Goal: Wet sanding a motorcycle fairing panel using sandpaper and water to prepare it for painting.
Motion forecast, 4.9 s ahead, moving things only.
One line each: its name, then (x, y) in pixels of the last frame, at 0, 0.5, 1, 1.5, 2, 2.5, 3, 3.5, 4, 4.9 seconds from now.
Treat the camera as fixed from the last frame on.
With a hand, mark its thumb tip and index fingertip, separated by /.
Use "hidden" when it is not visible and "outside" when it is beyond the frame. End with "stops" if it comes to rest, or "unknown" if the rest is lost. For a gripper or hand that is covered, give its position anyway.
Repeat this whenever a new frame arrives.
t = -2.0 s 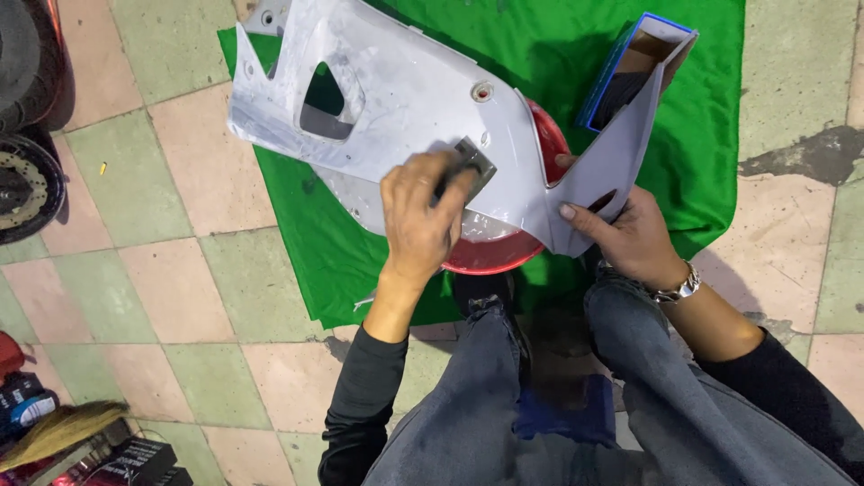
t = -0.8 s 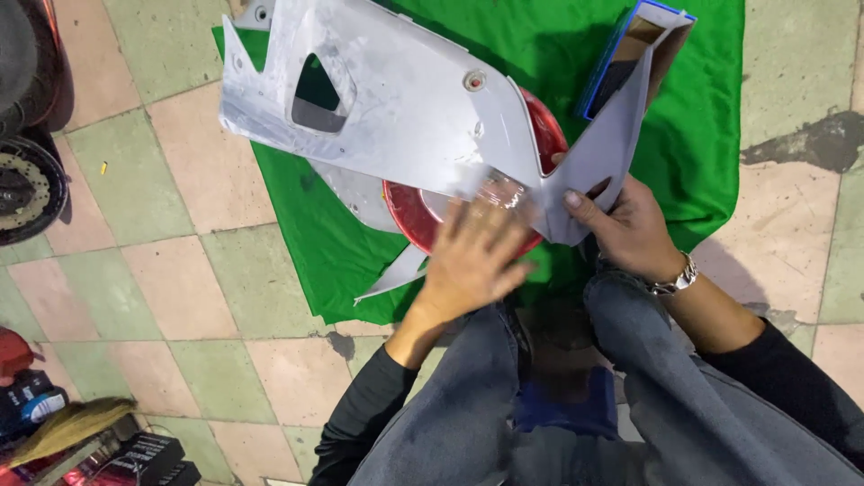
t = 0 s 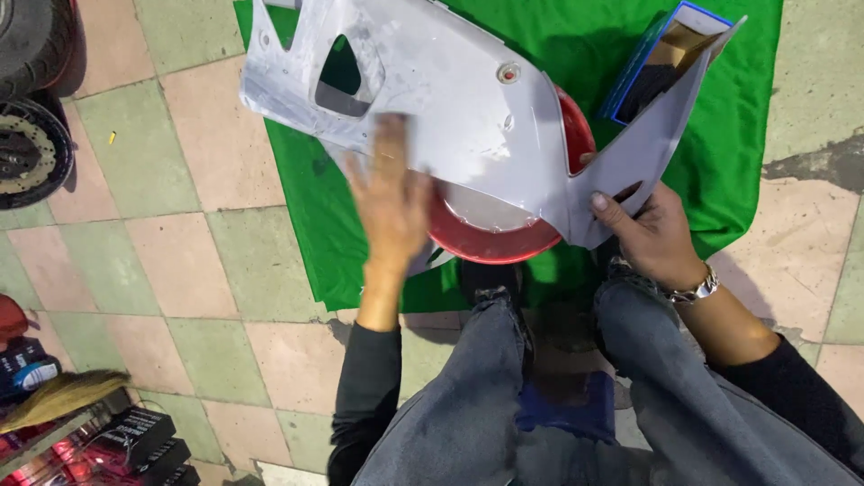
dark sandpaper piece: (391, 132) (354, 125) (315, 127) (381, 116) (484, 226) (484, 199) (485, 165) (518, 144) (517, 167) (537, 163)
left hand: (431, 168)/(404, 120) (393, 157)/(367, 111) (344, 153)/(318, 114) (420, 157)/(396, 104) (495, 248)/(507, 231) (477, 212)/(483, 210) (496, 208)/(496, 171) (539, 218)/(531, 154) (565, 246)/(545, 173) (576, 234)/(573, 171)

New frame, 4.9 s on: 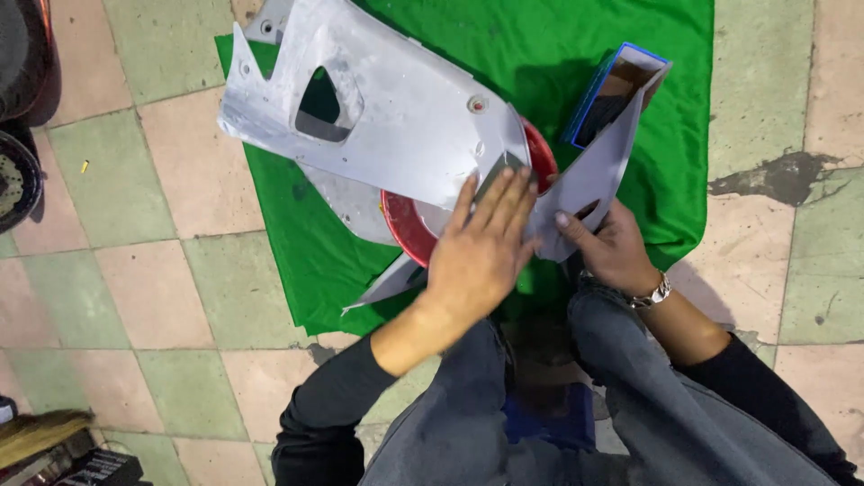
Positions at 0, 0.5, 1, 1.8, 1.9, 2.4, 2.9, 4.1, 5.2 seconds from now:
grey motorcycle fairing panel: (425, 124) (422, 123) (425, 124) (434, 149) (434, 153) (424, 158) (437, 153) (424, 165) (350, 216)
dark sandpaper piece: (502, 178) (472, 109) (483, 124) (494, 179) (498, 192) (451, 168) (514, 199) (494, 204) (425, 240)
left hand: (542, 242)/(535, 184) (529, 152)/(500, 101) (545, 178)/(514, 124) (549, 244)/(524, 180) (548, 252)/(528, 196) (513, 197)/(475, 151) (590, 269)/(543, 198) (425, 232)/(409, 237) (386, 267)/(386, 268)
right hand: (560, 218)/(567, 215) (566, 215)/(572, 213) (562, 214)/(570, 214) (568, 206)/(570, 187) (567, 208)/(572, 193) (567, 206)/(567, 192) (573, 204)/(576, 201) (514, 236)/(498, 201) (434, 285)/(419, 238)

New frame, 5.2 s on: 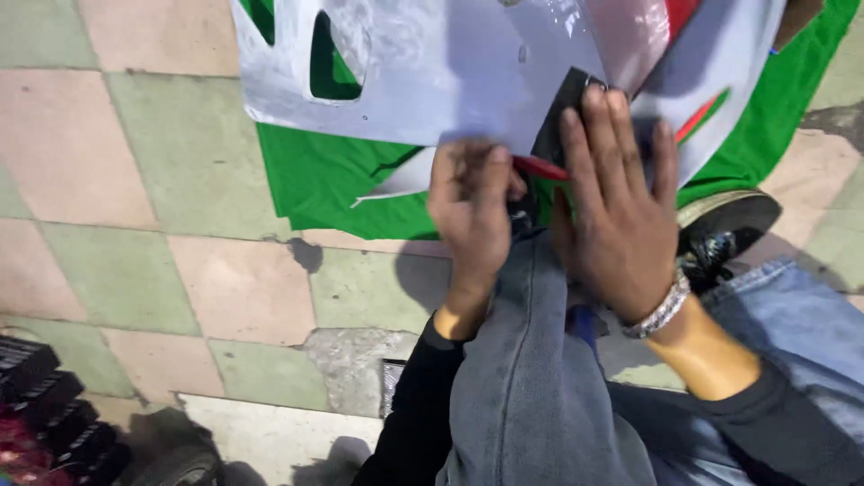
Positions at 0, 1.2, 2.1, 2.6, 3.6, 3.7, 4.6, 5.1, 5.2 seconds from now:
grey motorcycle fairing panel: (459, 61) (451, 59) (449, 45) (446, 39) (448, 42) (446, 41) (448, 41) stops
dark sandpaper piece: (570, 119) (572, 160) (578, 152) (571, 167) (543, 105) (553, 133) (554, 141) (562, 165) (563, 162)
left hand: (499, 150)/(491, 153) (507, 173)/(502, 165) (496, 78)/(487, 58) (498, 79)/(524, 87) (497, 83)/(508, 67) (495, 84)/(512, 98) (494, 85)/(491, 66) (495, 90)/(490, 71) (499, 89)/(496, 73)
right hand: (560, 185)/(567, 114) (552, 211)/(563, 155) (553, 197)/(576, 135) (544, 209)/(561, 154) (520, 155)/(543, 83) (534, 177)/(551, 110) (536, 189)/(555, 119) (540, 210)/(553, 149) (537, 207)/(556, 144)

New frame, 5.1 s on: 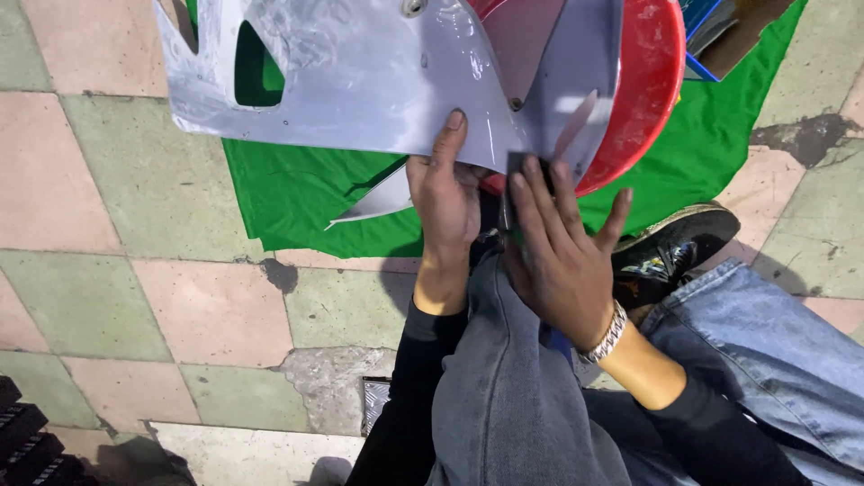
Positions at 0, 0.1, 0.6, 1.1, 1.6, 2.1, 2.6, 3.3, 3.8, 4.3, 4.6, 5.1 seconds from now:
dark sandpaper piece: (524, 189) (524, 186) (508, 155) (500, 144) (532, 204) (535, 216) (618, 244) (577, 227) (546, 216) (539, 195) (542, 202) (544, 187)
left hand: (456, 118)/(452, 98) (461, 117)/(459, 99) (460, 116)/(460, 93) (459, 113)/(475, 104) (455, 114)/(467, 113) (455, 115)/(468, 114) (456, 115)/(469, 109) (454, 106)/(470, 110) (459, 112)/(470, 109) (460, 117)/(471, 120) (460, 121)/(470, 111) (464, 113)/(480, 115)
right hand: (505, 232)/(514, 175) (503, 229)/(517, 170) (480, 210)/(497, 134) (493, 193)/(500, 131) (517, 240)/(526, 191) (523, 242)/(536, 206) (590, 222)/(608, 224) (555, 207)/(568, 194) (543, 211)/(539, 189) (527, 226)/(531, 176) (538, 226)/(538, 179) (536, 218)/(529, 174)

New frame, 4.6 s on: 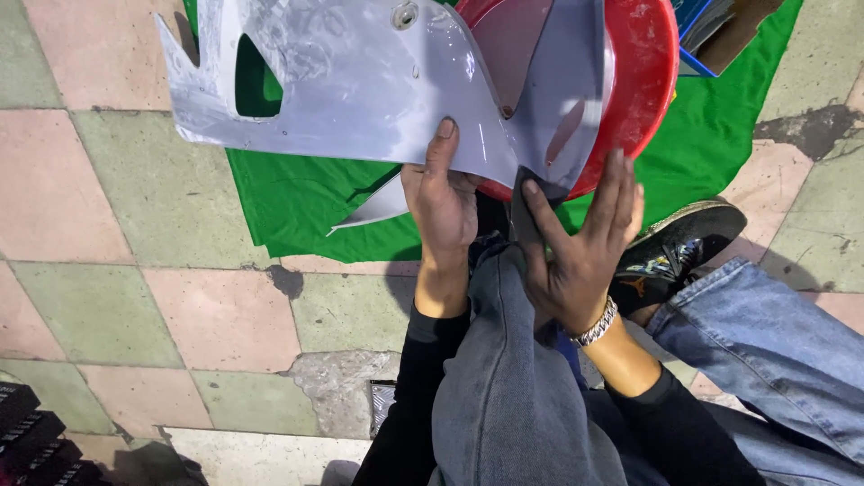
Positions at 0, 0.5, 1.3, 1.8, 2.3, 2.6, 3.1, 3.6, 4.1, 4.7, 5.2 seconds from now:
dark sandpaper piece: (533, 203) (536, 187) (535, 193) (533, 196) (532, 198) (532, 195) (529, 192) (527, 196) (528, 187) (572, 237) (525, 195)
right hand: (531, 226)/(529, 179) (529, 218)/(520, 174) (532, 238)/(527, 185) (534, 240)/(526, 184) (534, 241)/(527, 184) (534, 240)/(530, 183) (529, 234)/(522, 176) (525, 248)/(528, 178) (530, 231)/(523, 172) (574, 259)/(572, 208) (538, 236)/(527, 199)

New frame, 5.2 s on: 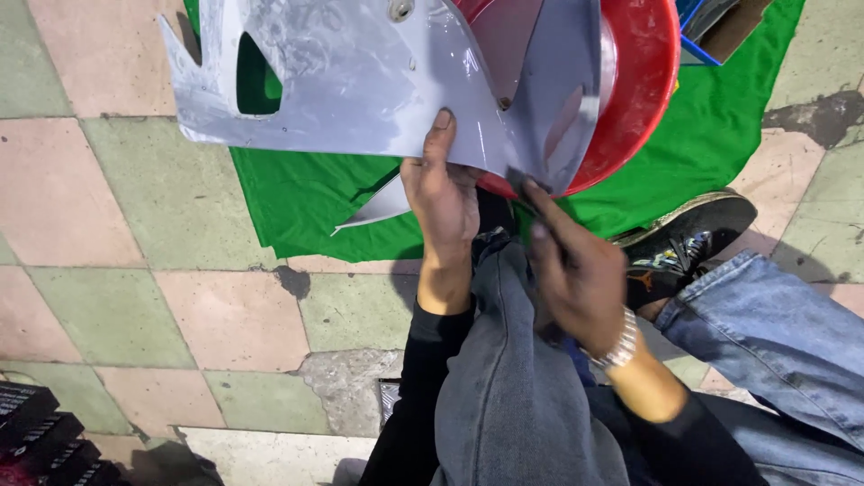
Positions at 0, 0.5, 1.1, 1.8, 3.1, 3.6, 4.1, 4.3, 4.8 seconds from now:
dark sandpaper piece: (527, 192) (520, 169) (511, 133) (509, 165) (527, 204) (536, 203) (563, 188) (565, 191) (567, 195)
left hand: (445, 111)/(462, 117) (442, 106)/(473, 120) (441, 105)/(459, 150) (444, 108)/(472, 165) (445, 113)/(472, 128) (444, 114)/(477, 144) (450, 115)/(467, 118) (444, 115)/(459, 115) (447, 114)/(458, 112)
right hand: (540, 233)/(529, 196) (560, 86)/(574, 97) (493, 163)/(503, 139) (485, 216)/(511, 157) (502, 249)/(534, 192) (504, 214)/(537, 191) (547, 187)/(610, 150) (547, 187)/(589, 164) (543, 188)/(581, 178)

